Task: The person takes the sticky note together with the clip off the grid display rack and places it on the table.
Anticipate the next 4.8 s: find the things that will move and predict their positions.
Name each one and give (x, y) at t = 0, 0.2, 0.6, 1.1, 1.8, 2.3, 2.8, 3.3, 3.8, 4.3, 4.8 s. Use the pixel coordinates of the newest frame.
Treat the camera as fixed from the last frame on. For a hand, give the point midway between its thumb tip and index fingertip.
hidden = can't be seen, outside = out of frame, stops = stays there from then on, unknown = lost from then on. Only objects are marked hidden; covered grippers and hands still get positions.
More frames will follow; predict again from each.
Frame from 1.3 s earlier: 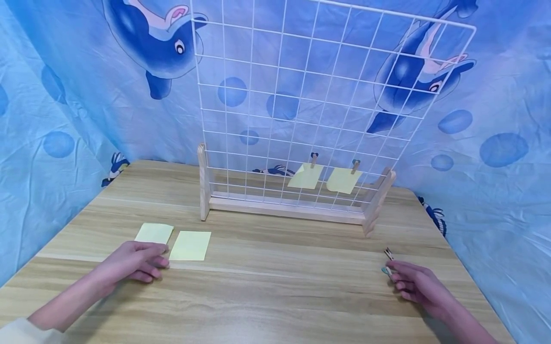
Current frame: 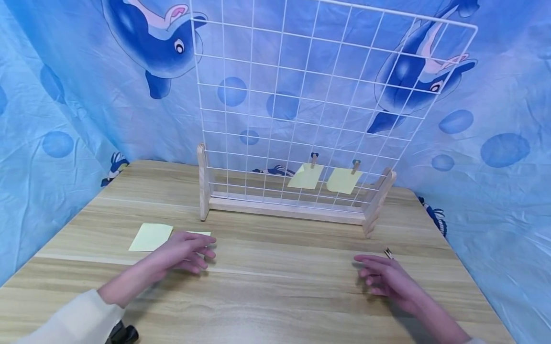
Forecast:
left hand: (207, 247) (213, 244) (225, 235) (245, 222) (263, 207) (276, 198) (281, 193) (286, 192) (292, 188) stops
right hand: (355, 262) (348, 261) (336, 255) (326, 245) (322, 217) (320, 193) (318, 174) (312, 159) stops

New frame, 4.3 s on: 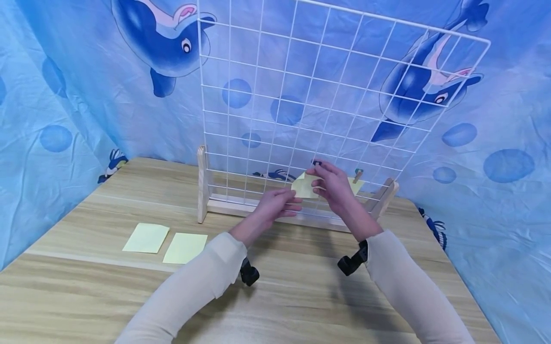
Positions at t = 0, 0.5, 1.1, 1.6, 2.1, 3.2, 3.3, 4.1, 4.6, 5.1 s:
yellow sticky note: (304, 186) (304, 186) (306, 186) (307, 185) (304, 192) (276, 211) (272, 213) (242, 237) (236, 244) (237, 250)
wooden clip with dark blue ornament: (316, 165) (317, 165) (317, 165) (320, 163) (320, 167) (326, 200) (327, 205) (334, 244) (343, 256) (359, 265)
left hand: (291, 192) (291, 192) (291, 192) (291, 193) (287, 201) (256, 221) (251, 223) (221, 245) (214, 252) (212, 256)
right hand: (312, 164) (312, 164) (312, 164) (314, 161) (313, 165) (319, 201) (321, 206) (328, 243) (336, 256) (352, 266)

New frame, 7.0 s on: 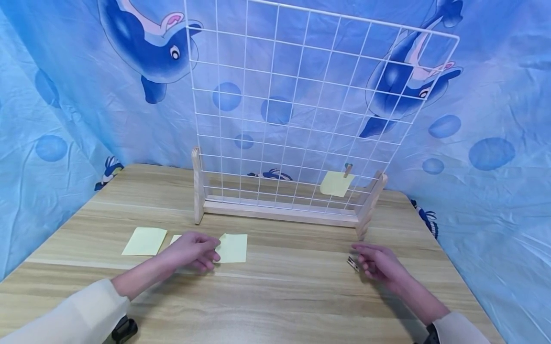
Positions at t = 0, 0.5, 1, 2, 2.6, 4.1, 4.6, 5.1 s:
left hand: (211, 251) (233, 240) (259, 230) (302, 208) (312, 197) (326, 191) stops
right hand: (352, 249) (342, 242) (333, 233) (333, 213) (344, 187) (345, 165) stops

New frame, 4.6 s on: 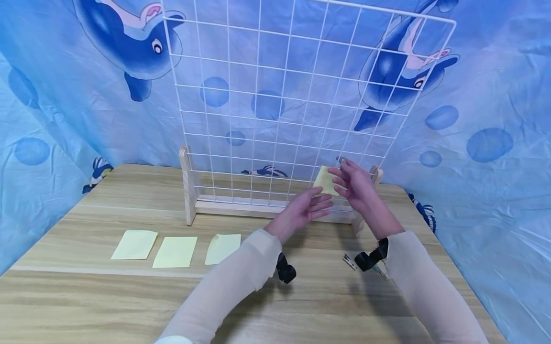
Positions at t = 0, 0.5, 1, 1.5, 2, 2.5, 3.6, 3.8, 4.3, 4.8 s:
yellow sticky note: (325, 181) (326, 181) (326, 181) (327, 181) (326, 182) (324, 186) (297, 214) (289, 218) (275, 229) (270, 243)
wooden clip with gray-green ornament: (342, 162) (342, 163) (343, 162) (345, 158) (345, 158) (348, 164) (352, 200) (353, 209) (366, 231) (382, 249)
left hand: (319, 189) (319, 190) (318, 190) (315, 189) (312, 189) (307, 193) (277, 219) (269, 224) (256, 231) (252, 242)
right hand: (340, 161) (341, 162) (339, 161) (342, 159) (342, 159) (343, 162) (350, 203) (353, 212) (367, 234) (382, 250)

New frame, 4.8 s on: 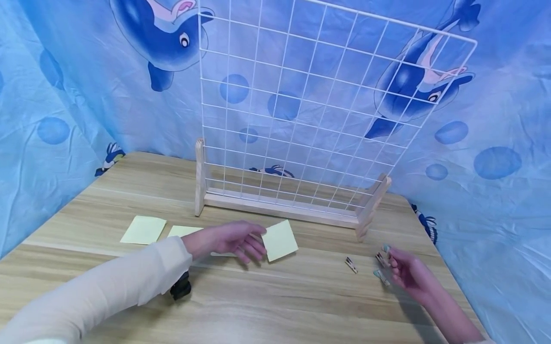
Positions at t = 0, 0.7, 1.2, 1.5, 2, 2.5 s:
yellow sticky note: (279, 240) (269, 242) (267, 246) stops
wooden clip with gray-green ornament: (387, 253) (395, 269) (394, 272) (395, 273) (390, 269) (390, 269)
left hand: (260, 238) (252, 236) (255, 231) (255, 228) (253, 222) (247, 221)
right hand: (387, 254) (394, 269) (392, 272) (393, 270) (396, 266) (391, 257)

